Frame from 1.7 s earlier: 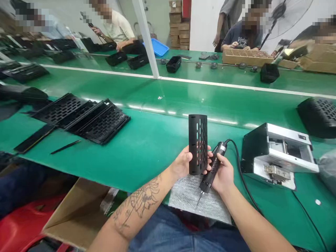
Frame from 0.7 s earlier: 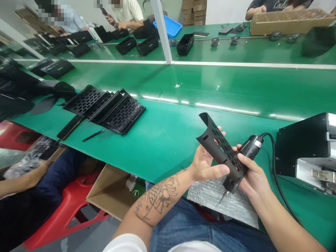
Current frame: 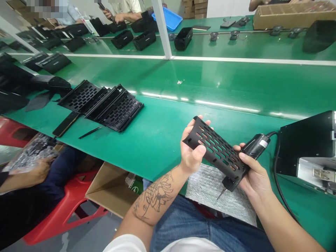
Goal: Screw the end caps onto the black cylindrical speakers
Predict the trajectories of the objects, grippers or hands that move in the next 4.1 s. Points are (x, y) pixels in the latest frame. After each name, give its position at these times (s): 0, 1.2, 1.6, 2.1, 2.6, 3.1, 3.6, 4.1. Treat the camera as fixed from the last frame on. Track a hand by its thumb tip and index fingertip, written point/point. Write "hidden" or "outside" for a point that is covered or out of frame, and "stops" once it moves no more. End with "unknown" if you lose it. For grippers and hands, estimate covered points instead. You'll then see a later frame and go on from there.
black curved perforated speaker grille: (215, 149) (217, 148) (213, 145) (212, 142) (205, 136) (195, 150) (193, 145) (206, 145)
black corded electric screwdriver: (247, 160) (250, 157) (251, 160) (251, 161) (251, 167) (249, 168) (247, 168) (246, 167)
left hand: (204, 147)/(201, 129) (191, 139)/(200, 124) (185, 129)/(197, 120) (182, 123)/(200, 121) (190, 123)/(209, 118) (181, 128)/(202, 124) (180, 125)/(199, 121) (189, 127)/(219, 126)
right hand: (239, 153)/(242, 146) (244, 152)/(246, 146) (247, 153)/(246, 145) (247, 154)/(246, 145) (244, 168)/(244, 153) (241, 165)/(239, 153) (240, 164)/(238, 153) (239, 160)/(238, 150)

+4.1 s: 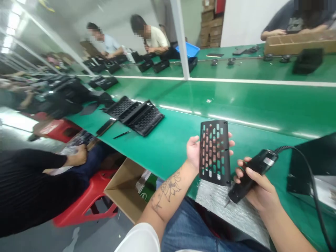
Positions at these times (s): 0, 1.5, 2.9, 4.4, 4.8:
black curved perforated speaker grille: (215, 152) (150, 116) (225, 159) (217, 151) (216, 149)
left hand: (200, 135)/(227, 137) (155, 124)/(148, 106) (220, 156)/(242, 152) (208, 137)/(237, 148) (206, 133)/(235, 143)

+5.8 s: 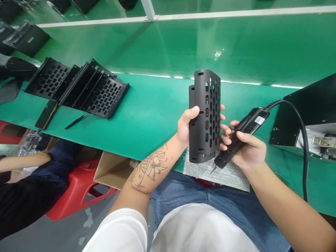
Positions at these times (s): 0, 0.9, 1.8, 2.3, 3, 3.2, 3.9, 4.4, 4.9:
black curved perforated speaker grille: (205, 116) (193, 114) (181, 116) (183, 119) (197, 127) (199, 128) (198, 128) (194, 125) (172, 107)
black corded electric screwdriver: (241, 138) (241, 138) (240, 139) (240, 139) (256, 141) (259, 140) (259, 140) (254, 139) (241, 140)
left hand: (194, 101)/(222, 105) (169, 92)/(214, 103) (159, 92)/(205, 107) (156, 99)/(202, 103) (187, 102)/(221, 121) (191, 105)/(224, 119) (192, 104)/(222, 114) (185, 100)/(217, 117) (171, 93)/(186, 86)
right hand: (235, 134)/(233, 125) (236, 134)/(233, 125) (235, 134)/(232, 126) (235, 134)/(232, 126) (261, 136)/(247, 119) (264, 134)/(247, 116) (261, 132)/(248, 114) (253, 129)/(245, 116) (246, 129)/(236, 120)

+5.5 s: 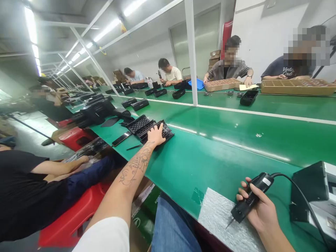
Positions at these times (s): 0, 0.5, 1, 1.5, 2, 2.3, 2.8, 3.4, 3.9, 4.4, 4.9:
black corded electric screwdriver: (253, 197) (251, 197) (252, 195) (266, 196) (258, 192) (258, 192) (259, 190) (259, 191) (262, 193) (257, 191) (255, 192)
left hand: (165, 138)/(162, 123) (168, 140)/(164, 127) (188, 142)/(183, 128) (255, 189)/(253, 181) (252, 195)/(250, 180) (252, 196)/(251, 180) (252, 196)/(252, 180) (252, 196)/(250, 180) (253, 201)/(253, 182) (253, 200)/(252, 178) (247, 196)/(251, 180)
right hand: (249, 184)/(248, 180) (248, 184)/(247, 181) (246, 180)/(245, 177) (262, 180)/(255, 174) (260, 180)/(252, 176) (259, 180)/(252, 175) (259, 179)/(252, 175) (259, 180)/(252, 175) (265, 183)/(255, 176) (258, 179)/(251, 174) (255, 179)/(248, 175)

